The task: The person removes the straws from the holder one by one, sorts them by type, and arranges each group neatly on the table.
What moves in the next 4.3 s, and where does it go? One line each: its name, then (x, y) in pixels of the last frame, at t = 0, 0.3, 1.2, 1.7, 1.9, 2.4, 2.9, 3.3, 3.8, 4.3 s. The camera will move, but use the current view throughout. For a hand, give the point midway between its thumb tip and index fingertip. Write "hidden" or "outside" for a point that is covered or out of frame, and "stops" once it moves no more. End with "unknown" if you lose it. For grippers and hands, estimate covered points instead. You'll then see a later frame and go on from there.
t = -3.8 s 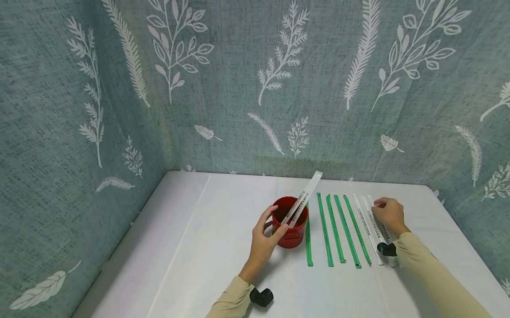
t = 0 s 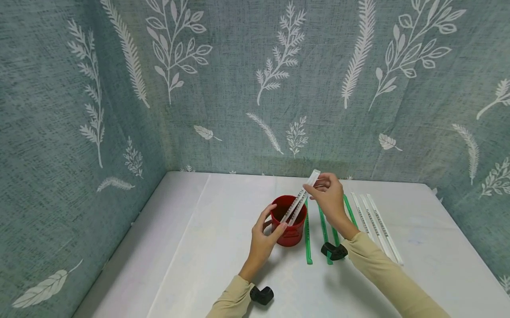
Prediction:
white paper-wrapped straw: (304, 200) (303, 199) (307, 197) (309, 195) (310, 195) (315, 193) (324, 188) (337, 185) (356, 179) (370, 180)
right hand: (303, 180) (300, 181) (306, 180) (309, 179) (311, 180) (317, 175) (334, 169) (351, 163) (371, 158) (384, 158)

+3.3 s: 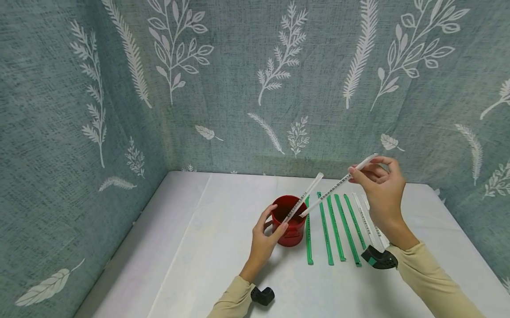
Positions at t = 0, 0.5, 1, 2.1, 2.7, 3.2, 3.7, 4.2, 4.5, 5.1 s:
white paper-wrapped straw: (338, 185) (359, 179) (373, 178) (406, 175) (414, 178) (411, 193) (403, 207) (396, 220) (392, 223) (392, 224)
right hand: (352, 164) (373, 159) (385, 159) (410, 163) (411, 168) (403, 178) (388, 190) (379, 196) stops

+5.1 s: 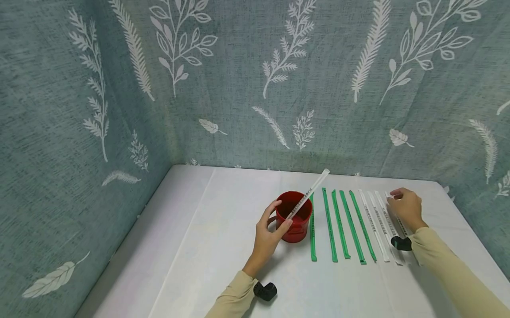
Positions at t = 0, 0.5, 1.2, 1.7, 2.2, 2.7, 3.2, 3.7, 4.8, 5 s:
white paper-wrapped straw: (308, 195) (308, 195) (308, 195) (308, 195) (308, 195) (308, 195) (308, 194) (314, 191) (353, 172) (363, 170)
right hand: (382, 196) (372, 185) (349, 174) (330, 177) (314, 180) (306, 181) (308, 179) (320, 172) (368, 154) (376, 152)

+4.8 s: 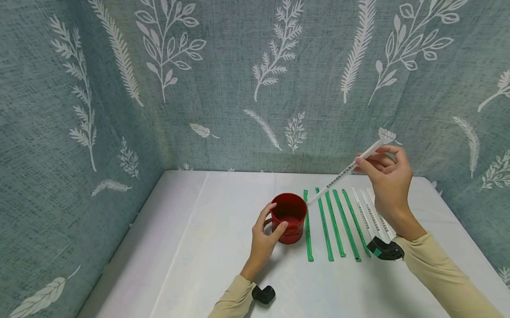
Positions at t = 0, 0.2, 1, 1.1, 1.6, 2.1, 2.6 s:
white paper-wrapped straw: (345, 172) (354, 170) (384, 172) (389, 173) (403, 173) (406, 185) hidden
right hand: (359, 154) (366, 153) (390, 154) (392, 155) (401, 159) (397, 170) unknown

